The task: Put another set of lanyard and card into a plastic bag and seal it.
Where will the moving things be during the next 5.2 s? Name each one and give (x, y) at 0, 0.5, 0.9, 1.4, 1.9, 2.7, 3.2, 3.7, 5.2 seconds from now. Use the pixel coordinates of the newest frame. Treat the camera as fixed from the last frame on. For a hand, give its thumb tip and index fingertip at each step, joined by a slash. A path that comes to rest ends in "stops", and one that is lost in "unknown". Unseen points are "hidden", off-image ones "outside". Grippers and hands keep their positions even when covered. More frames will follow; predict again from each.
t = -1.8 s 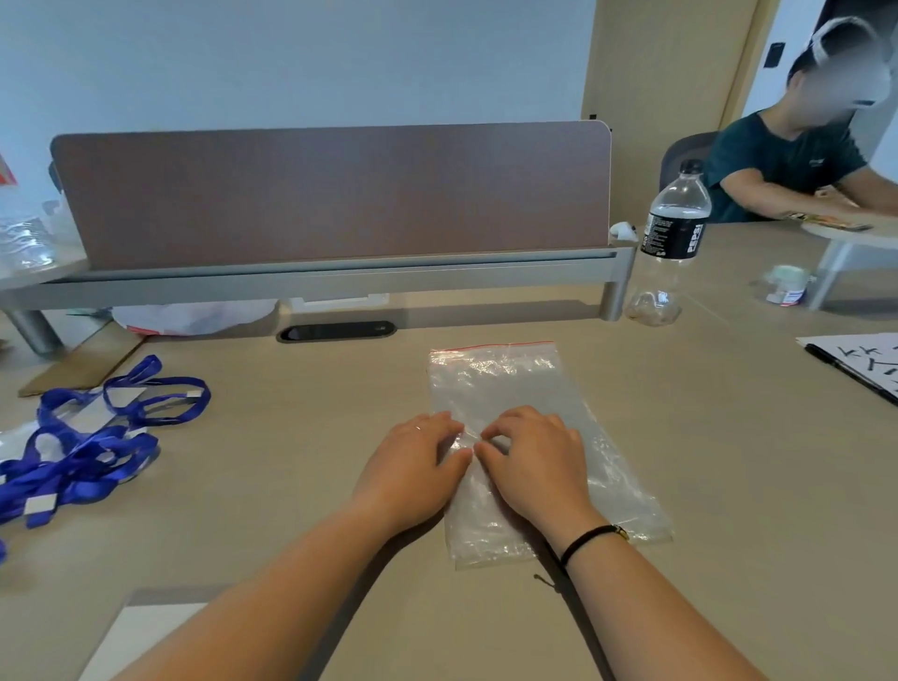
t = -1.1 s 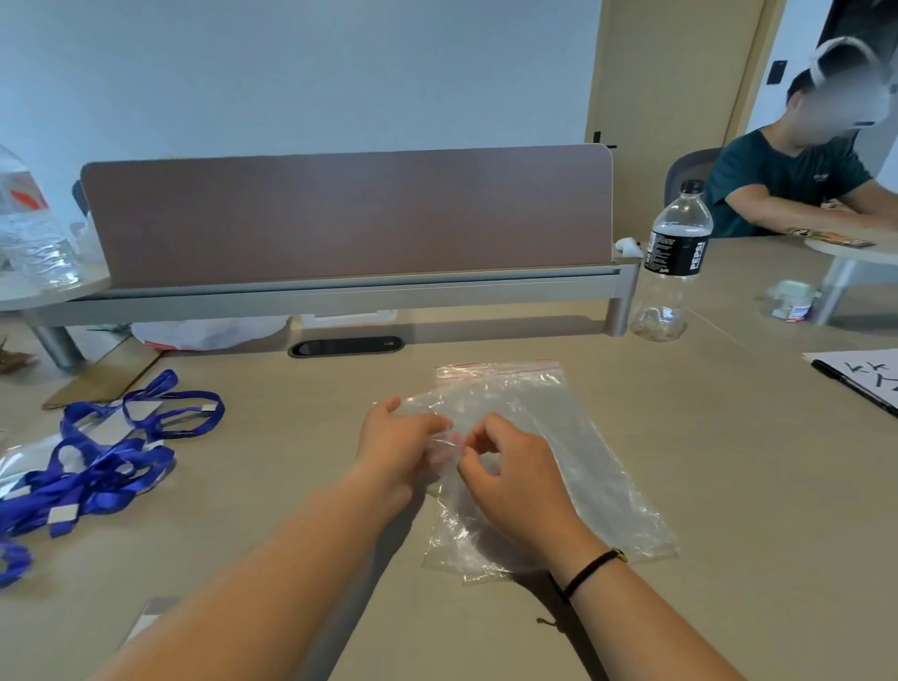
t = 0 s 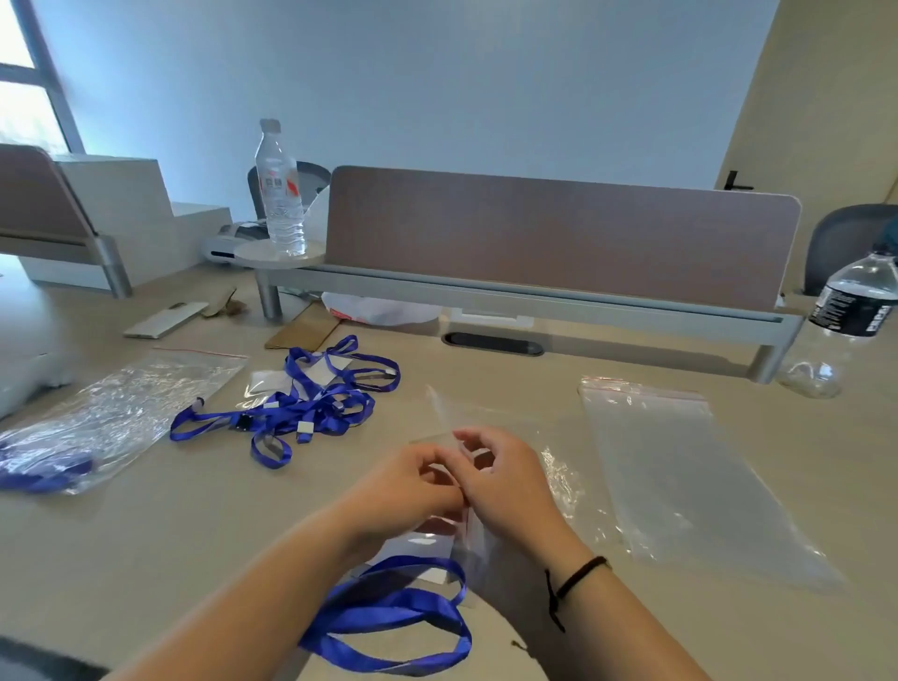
clear zip plastic bag: (533, 470) (433, 436) (446, 436) (466, 457) (471, 450) (458, 460) (452, 463) (441, 465) (457, 449)
blue lanyard: (389, 614) (389, 614) (389, 614) (389, 614) (389, 614) (386, 604) (367, 566) (311, 504) (438, 445)
left hand: (466, 504)/(477, 477) (435, 470)/(442, 489) (453, 447)/(445, 476) (408, 472)/(415, 439) (412, 472)/(403, 460) (354, 648)/(373, 562) (339, 584)/(334, 596) (281, 483)/(289, 474) (352, 358)/(423, 428)
right hand: (439, 444)/(446, 426) (439, 488)/(434, 454) (450, 483)/(441, 441) (535, 429)/(522, 419) (550, 412)/(533, 411) (507, 400)/(506, 413) (505, 403)/(503, 416) (493, 405)/(493, 414) (491, 395)/(489, 406)

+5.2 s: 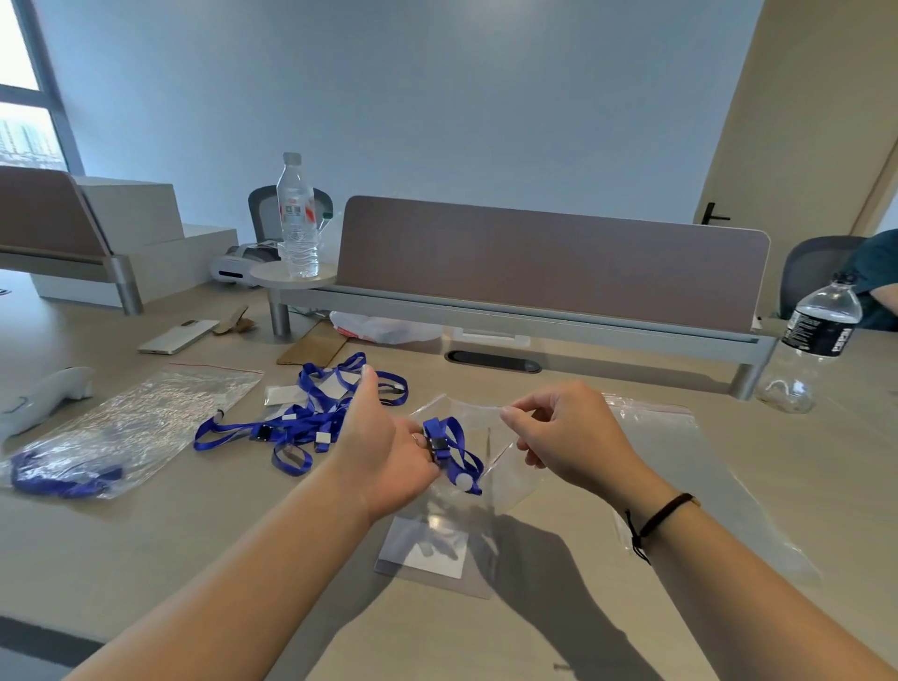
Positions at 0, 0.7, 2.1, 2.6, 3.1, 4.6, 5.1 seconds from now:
clear zip plastic bag: (474, 452) (491, 458) (465, 469) (466, 474) (469, 469) (455, 460) (427, 454)
blue lanyard: (452, 452) (486, 482) (467, 490) (470, 494) (483, 492) (459, 507) (428, 518)
white card in clear holder: (427, 546) (427, 546) (348, 526) (388, 523) (449, 515) (452, 489) (425, 512)
left hand: (381, 370)/(440, 435) (395, 506)/(392, 497) (345, 559)/(328, 500) (348, 528)/(364, 483) (419, 515)/(426, 496) (450, 396)/(454, 409) (408, 335)/(416, 353)
right hand: (504, 403)/(501, 414) (510, 394)/(511, 415) (494, 414)/(495, 435) (495, 426)/(495, 443) (491, 426)/(491, 443) (454, 406)/(450, 458) (448, 339)/(462, 339)

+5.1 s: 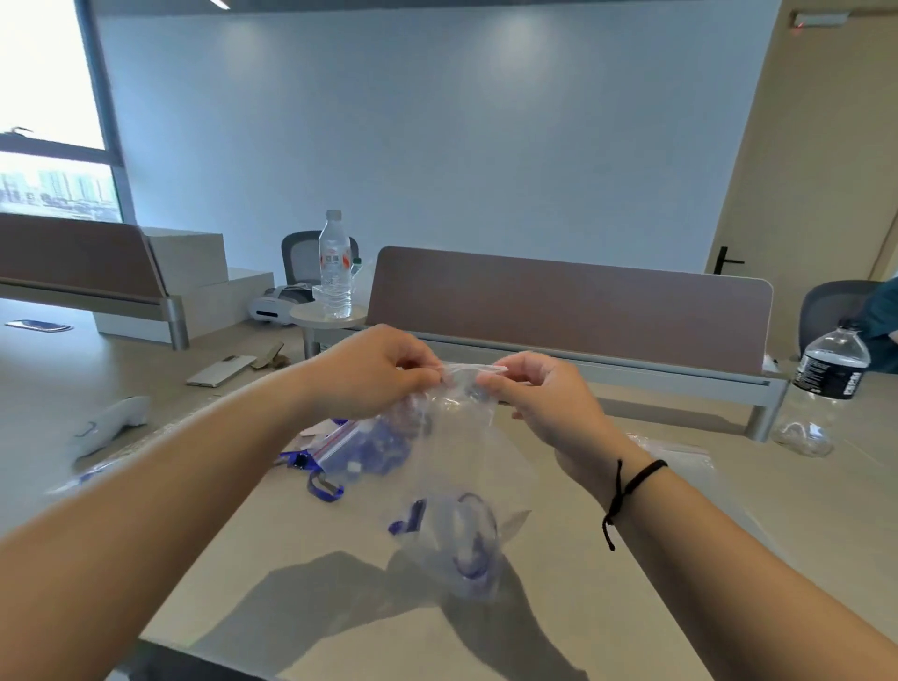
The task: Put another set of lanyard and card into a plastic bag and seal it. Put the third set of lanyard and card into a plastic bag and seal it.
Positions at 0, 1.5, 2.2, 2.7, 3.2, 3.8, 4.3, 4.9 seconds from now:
clear zip plastic bag: (456, 477) (452, 473) (317, 458) (190, 435) (187, 452) (193, 438) (179, 452) (179, 452)
blue lanyard: (456, 538) (381, 572) (250, 537) (121, 488) (145, 497) (159, 498) (121, 491) (121, 491)
white card in clear holder: (456, 527) (413, 511) (276, 490) (148, 444) (142, 455) (150, 457) (137, 468) (137, 468)
blue lanyard: (292, 459) (292, 459) (292, 459) (292, 459) (292, 459) (292, 459) (292, 459) (309, 457)
left hand: (441, 373)/(448, 388) (381, 500)/(390, 513) (205, 513)/(213, 490) (57, 460)/(55, 453) (127, 445)/(129, 431) (150, 467)/(153, 443) (344, 467)/(318, 478) (329, 461)/(328, 447)
right hand: (475, 376)/(487, 377) (554, 386)/(541, 383) (414, 402)/(406, 397) (286, 379)/(280, 376) (204, 404)/(222, 378) (151, 475)/(169, 452) (363, 468)/(357, 460) (367, 454)/(366, 462)

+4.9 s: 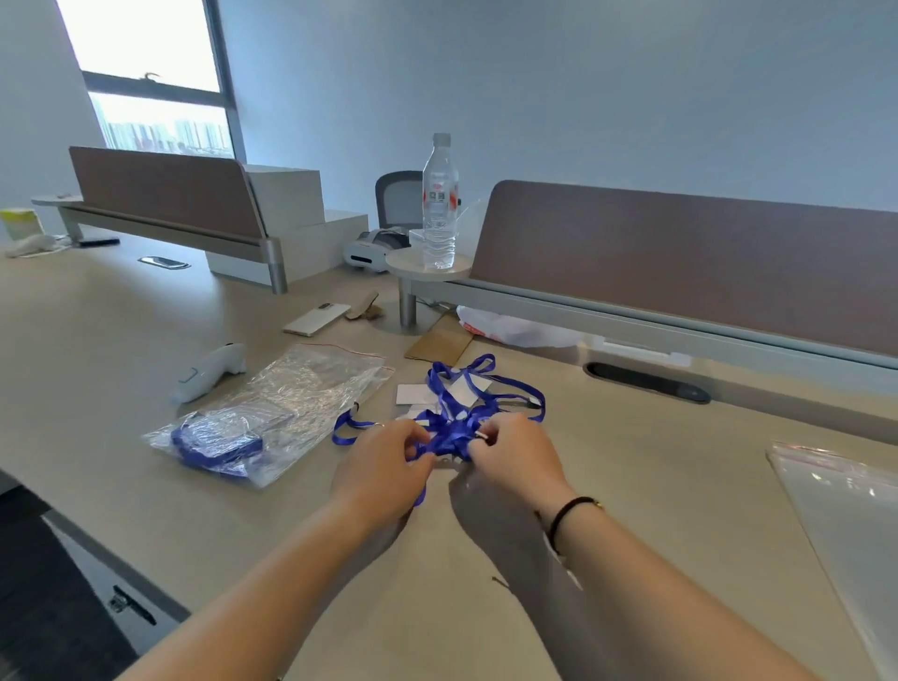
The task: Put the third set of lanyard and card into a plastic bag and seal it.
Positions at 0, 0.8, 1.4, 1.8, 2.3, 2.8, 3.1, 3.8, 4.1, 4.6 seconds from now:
blue lanyard: (446, 441) (532, 370) (569, 449) (511, 478) (533, 514) (578, 470) (575, 468) (634, 491) (601, 476) (596, 493)
blue lanyard: (407, 435) (471, 464) (465, 510) (448, 513) (444, 464) (461, 465) (451, 464) (417, 436) stops
left hand: (431, 449)/(430, 430) (515, 392)/(521, 417) (501, 445)/(509, 457) (508, 436)/(513, 442) (469, 527)/(521, 495) (501, 455)/(517, 465) (455, 412)/(481, 414) (647, 441)/(632, 410) (639, 475)/(636, 443) (565, 481)/(549, 521)
right hand: (475, 444)/(474, 454) (636, 310)/(616, 323) (716, 385)/(721, 407) (479, 539)/(485, 505) (551, 461)/(541, 459) (614, 501)/(612, 518) (634, 503)/(637, 528) (603, 457)/(603, 489) (600, 405)/(597, 439) (619, 450)/(640, 499)

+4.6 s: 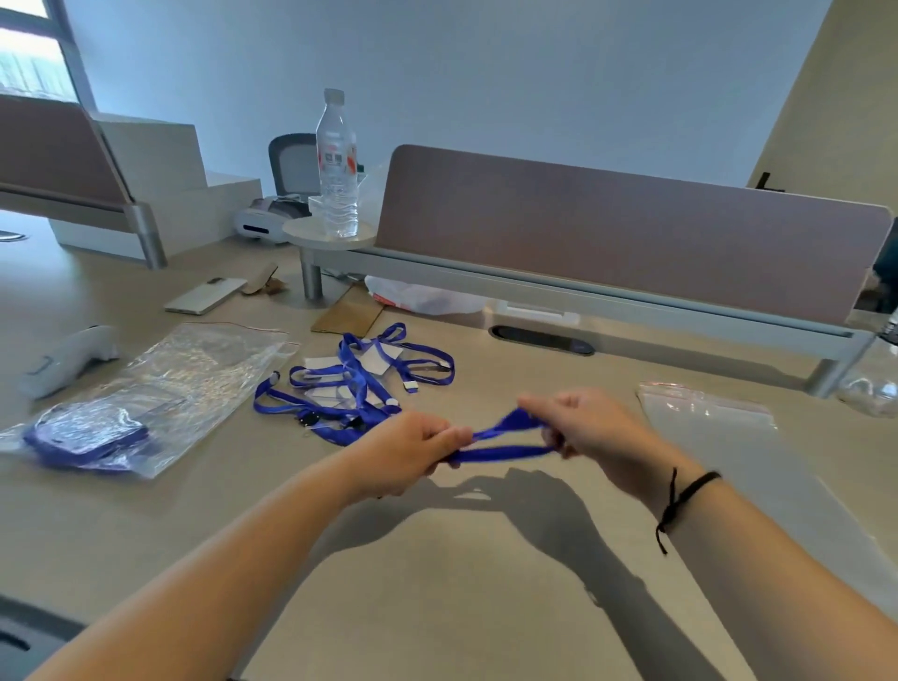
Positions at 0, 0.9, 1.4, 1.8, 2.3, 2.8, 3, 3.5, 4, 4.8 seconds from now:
blue lanyard: (498, 438) (440, 508) (440, 508) (440, 508) (440, 508) (440, 508) (459, 521) (502, 583) (559, 572) (559, 572)
blue lanyard: (326, 416) (326, 416) (303, 391) (307, 387) (317, 388) stops
white card in clear holder: (341, 385) (341, 385) (341, 385) (341, 385) (376, 404) (461, 452) (474, 474) (501, 517) stops
left hand: (469, 429)/(456, 466) (390, 427)/(393, 417) (352, 395)/(351, 376) (343, 390)/(333, 351) (362, 396)/(370, 395) (402, 436)/(406, 422) (431, 465)/(440, 436) (479, 516)/(472, 490) (577, 489)/(580, 472) (680, 481)/(671, 458)
right hand: (514, 395)/(532, 436) (524, 453)/(516, 456) (408, 408)/(390, 388) (386, 385)/(382, 378) (383, 434)/(381, 429) (494, 471)/(483, 477) (510, 500)/(494, 503) (530, 534)/(519, 546) (604, 500)/(591, 491) (708, 459)/(698, 467)

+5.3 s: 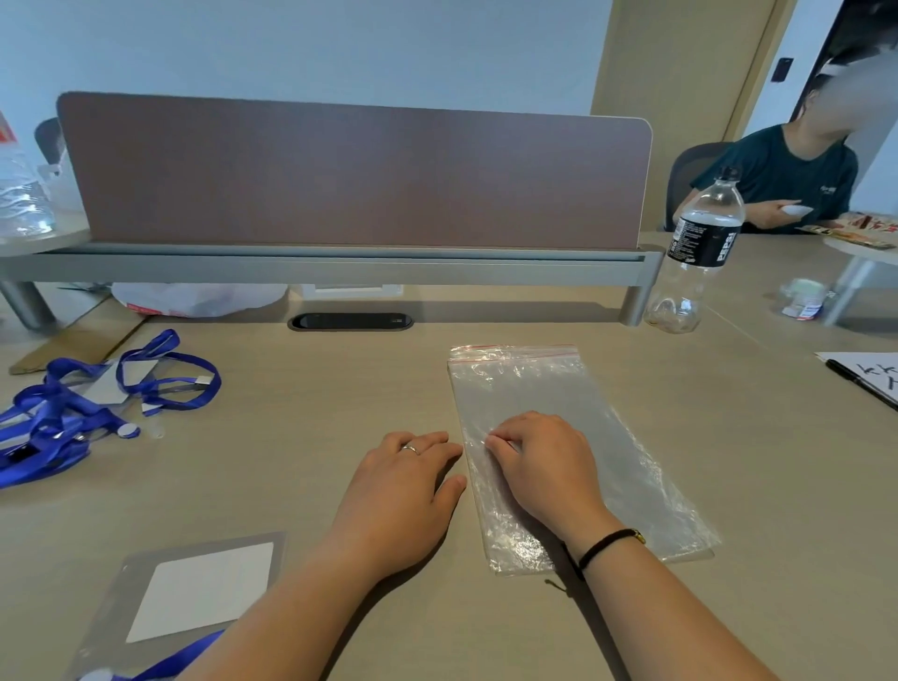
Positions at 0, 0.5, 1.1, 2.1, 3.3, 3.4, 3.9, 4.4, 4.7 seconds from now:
blue lanyard: (168, 664) (168, 664) (168, 664) (168, 664) (168, 664) (168, 664) (200, 658) outside (69, 593)
clear zip plastic bag: (554, 449) (506, 459) (350, 434) (363, 477) (336, 491) (340, 491) (352, 484) (355, 491) (349, 497)
left hand: (463, 469)/(463, 435) (447, 409)/(456, 428) (246, 499)/(258, 469) (253, 528)/(259, 547) (192, 546)/(191, 542) (176, 603)/(181, 569) outside outside (71, 545)/(115, 525)
right hand: (490, 429)/(485, 439) (459, 446)/(459, 433) (361, 503)/(334, 468) (276, 546)/(267, 485) (327, 467)/(311, 458) (323, 473)/(309, 458) (328, 475)/(311, 463) (323, 481)/(308, 474) (318, 484)/(309, 468)

